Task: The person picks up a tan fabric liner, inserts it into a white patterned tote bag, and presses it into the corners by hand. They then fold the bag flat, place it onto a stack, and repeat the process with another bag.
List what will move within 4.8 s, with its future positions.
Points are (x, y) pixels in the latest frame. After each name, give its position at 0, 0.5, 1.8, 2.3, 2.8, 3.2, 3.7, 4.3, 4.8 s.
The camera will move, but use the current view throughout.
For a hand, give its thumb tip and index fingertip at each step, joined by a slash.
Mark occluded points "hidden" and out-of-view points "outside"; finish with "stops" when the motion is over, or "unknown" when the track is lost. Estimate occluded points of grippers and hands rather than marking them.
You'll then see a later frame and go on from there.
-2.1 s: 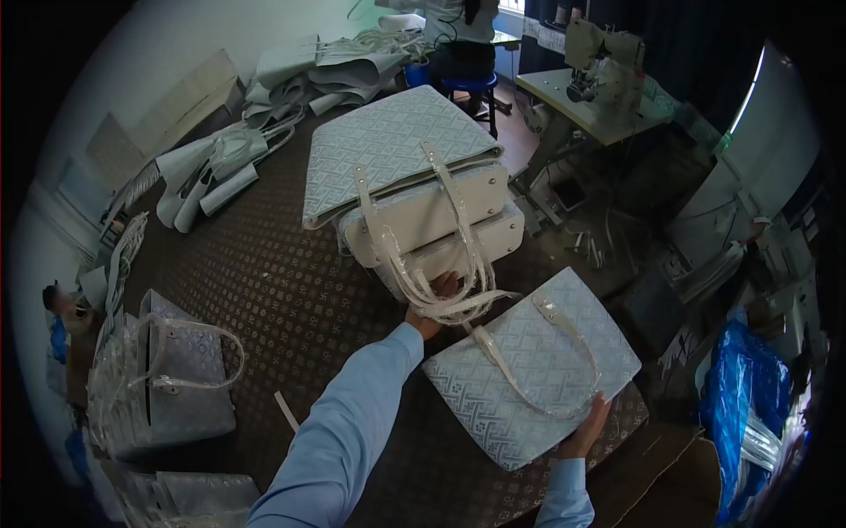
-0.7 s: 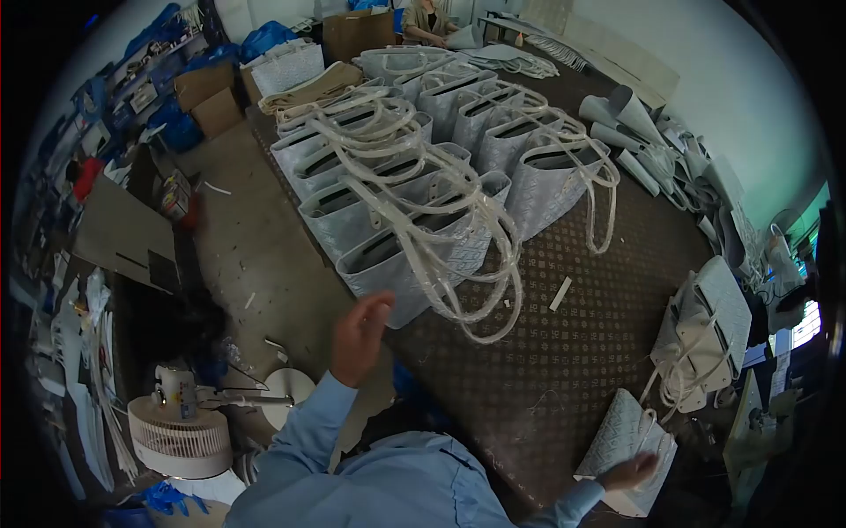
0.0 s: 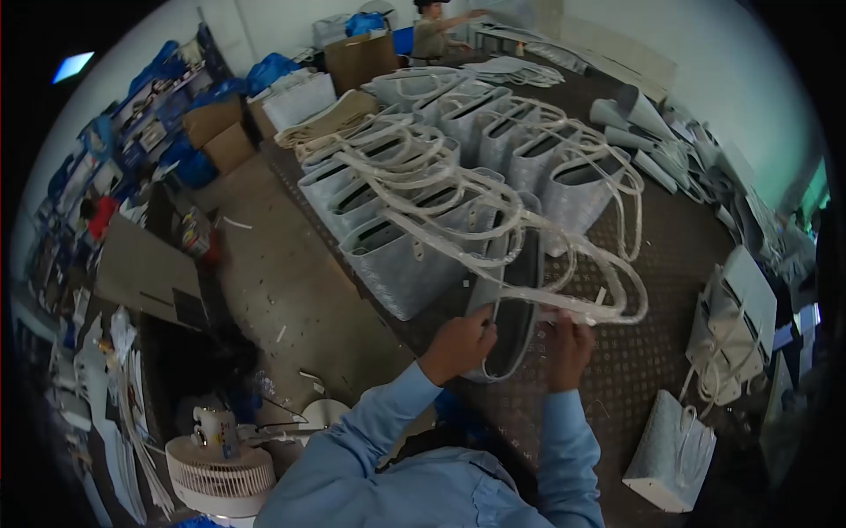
white patterned tote bag: (508, 290) (592, 354) hidden hidden (569, 362) (569, 362) (569, 362) (569, 362) (588, 356)
tan fabric liner: (330, 116) (330, 116) (330, 116) (327, 116) (378, 88) (372, 92) (324, 269) (440, 474) outside
left hand: (491, 324)/(489, 304) (549, 390)/(560, 350) (273, 154)/(278, 154) (268, 134)/(269, 127) (308, 115)/(312, 112) (314, 112)/(332, 110) (296, 224)/(327, 231) (372, 443)/(410, 459) (568, 363)/(581, 360)
right hand: (565, 314)/(557, 306) (622, 406)/(611, 398) (269, 193)/(273, 193) (287, 139)/(293, 134) (334, 53)/(338, 63) (288, 36)/(299, 38) (173, 234)/(180, 219) (339, 430)/(387, 439) outside

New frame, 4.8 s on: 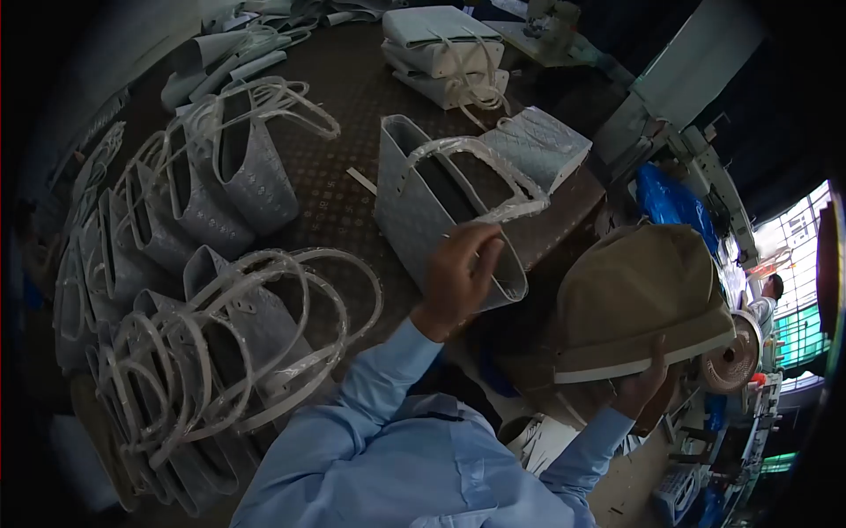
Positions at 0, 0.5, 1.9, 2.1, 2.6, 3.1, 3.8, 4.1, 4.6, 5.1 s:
white patterned tote bag: (439, 211) (422, 234) (498, 268) (479, 270) (484, 288) (567, 291) (496, 299) (493, 309) (479, 289) (486, 294)
tan fabric liner: (641, 304) (599, 245) (596, 154) (580, 143) (584, 103) (467, 275) (471, 260) (439, 255) (428, 224) (427, 221)
left hand: (497, 243)/(497, 228) (517, 311)/(515, 297) (524, 184)/(505, 143) (475, 189)/(449, 203) (469, 188)/(452, 181) (419, 304)/(394, 276) (433, 238)/(423, 213) (403, 235)/(374, 201) (478, 249)/(465, 252) (516, 256)/(480, 266)
right hand: (658, 341)/(653, 331) (607, 248)/(606, 246) (599, 186)/(595, 181) (596, 191)/(593, 183) (640, 211)/(649, 182) (559, 260)/(537, 250) (537, 252)/(513, 249) (496, 240)/(491, 233) (495, 240)/(486, 231) (492, 228)/(478, 213)

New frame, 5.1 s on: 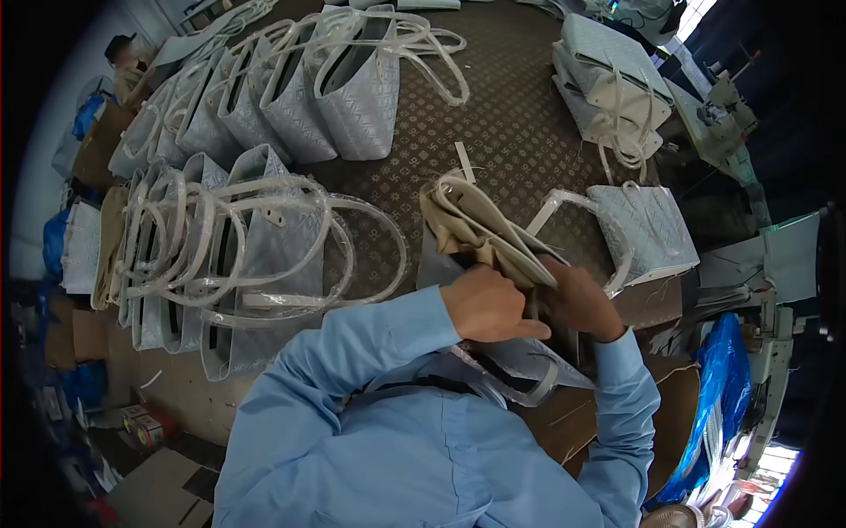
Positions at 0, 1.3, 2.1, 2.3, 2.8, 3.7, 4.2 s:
white patterned tote bag: (502, 341) (508, 302) (513, 307) (515, 306) (527, 317) (526, 311) (508, 292)
tan fabric liner: (486, 240) (467, 269) (480, 282) (489, 285) (532, 301) (499, 297) (491, 298)
left hand: (537, 337)/(500, 320) (431, 250)/(420, 222) (445, 272)/(445, 232) (450, 271)/(456, 236) (471, 278)/(477, 247) (473, 296)/(463, 250) (459, 302)/(451, 264)
right hand: (539, 291)/(535, 267) (494, 294)/(479, 275) (500, 283)/(491, 263) (510, 286)/(509, 282) (549, 306)/(571, 318) (508, 304)/(526, 313) (500, 310)/(512, 312)

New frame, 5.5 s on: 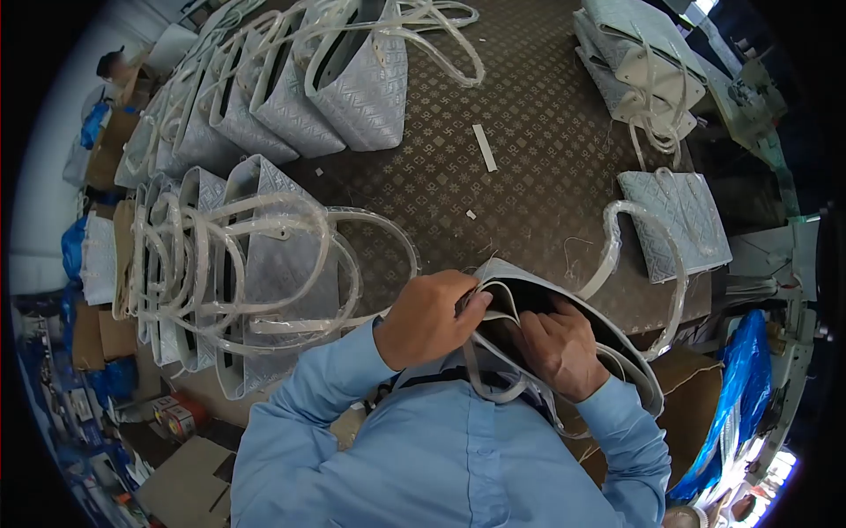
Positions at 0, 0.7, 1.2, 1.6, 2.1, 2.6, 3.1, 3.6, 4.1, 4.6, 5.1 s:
white patterned tote bag: (555, 343) (565, 351) (563, 352) (583, 348) (556, 303) (552, 293) (555, 292) (537, 308) (556, 311) stops
tan fabric liner: (513, 327) (519, 328) (516, 331) (583, 348) (558, 298) (544, 288) (555, 285) (535, 308) (549, 320) (555, 315) (554, 313)
left hand: (481, 299)/(478, 288) (488, 289)/(474, 294) (468, 309)/(485, 245) (476, 282)/(483, 258) (386, 238)/(388, 212) (614, 336)/(606, 322) (634, 332)/(628, 330) (621, 333)/(613, 337) (626, 345)/(623, 345) (623, 327)/(617, 325) (627, 322)/(620, 323)
right hand: (516, 327)/(533, 336) (503, 330)/(505, 317) (486, 329)/(508, 326) (500, 365)/(535, 300) (642, 349)/(674, 318) (633, 343)/(646, 315) (633, 344)/(645, 313) (638, 348)/(637, 319) (633, 348)/(630, 322) (629, 336)/(636, 313) (628, 330)/(640, 308)

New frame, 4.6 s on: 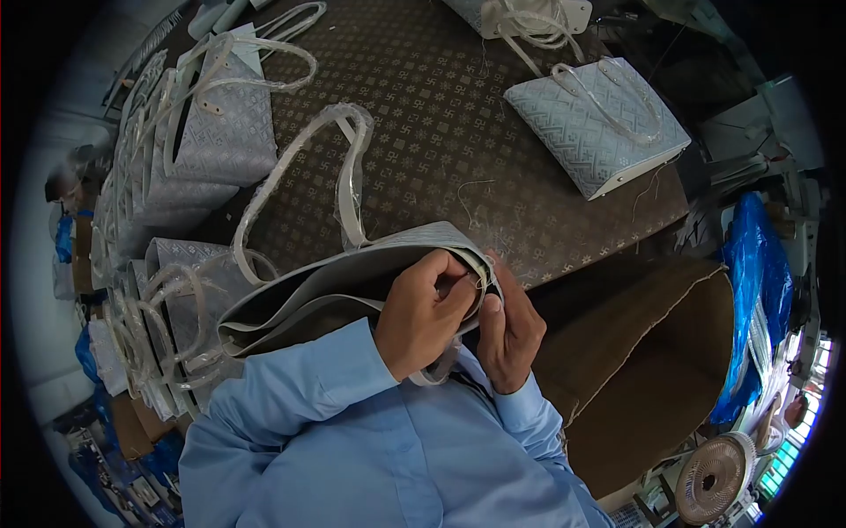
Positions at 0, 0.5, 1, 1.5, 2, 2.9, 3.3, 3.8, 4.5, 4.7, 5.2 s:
white patterned tote bag: (360, 290) (357, 288) (350, 295) (337, 299) (332, 300) (385, 303) (385, 305) (310, 315) (346, 280) (344, 278) (353, 286)
tan fabric liner: (354, 298) (352, 296) (345, 300) (336, 294) (329, 295) (409, 282) (406, 282) (307, 306) (343, 267) (341, 268) (346, 261)
left hand: (471, 284)/(468, 282) (478, 276)/(474, 278) (475, 279)/(479, 282) (417, 347)/(405, 331) (436, 346)/(415, 326) (471, 231)/(475, 227) (483, 240)/(477, 232) (207, 333)/(208, 313) (241, 286)/(243, 271) (265, 286)/(261, 244) (287, 265)/(268, 248)
right hand: (488, 294)/(495, 258) (486, 285)/(497, 250) (485, 281)/(493, 255) (490, 255)/(511, 275) (471, 243)/(494, 247) (494, 248)/(516, 268) (484, 246)/(502, 261) (459, 231)/(483, 229) (507, 232)/(504, 225) (454, 241)/(448, 201) (439, 231)/(442, 208)

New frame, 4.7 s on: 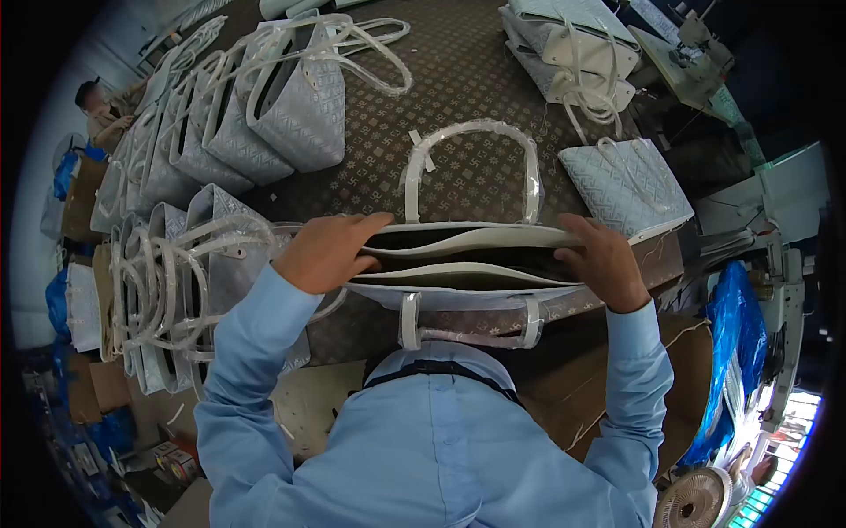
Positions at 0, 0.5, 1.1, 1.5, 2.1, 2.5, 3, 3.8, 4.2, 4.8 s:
white patterned tote bag: (469, 267) (461, 278) (477, 279) (489, 275) (466, 276) stops
tan fabric liner: (469, 257) (461, 255) (485, 250) (501, 249) (465, 251) (455, 250) (448, 247) (448, 247) (459, 242) (469, 244)
left hand: (373, 260)/(386, 217) (398, 247)/(381, 226) (453, 249)/(453, 229) (470, 237)/(469, 231) (409, 246)/(403, 190) (410, 248)/(395, 208) (422, 237)/(393, 219) (422, 232)/(392, 214) (440, 236)/(432, 211) (449, 241)/(426, 230)
right hand: (560, 253)/(563, 223) (540, 247)/(550, 228) (533, 240)/(548, 219) (540, 231)/(547, 217) (507, 235)/(515, 207) (496, 233)/(485, 202) (466, 228)/(485, 216) (461, 231)/(477, 212) (489, 221)/(489, 211) (523, 227)/(520, 198)

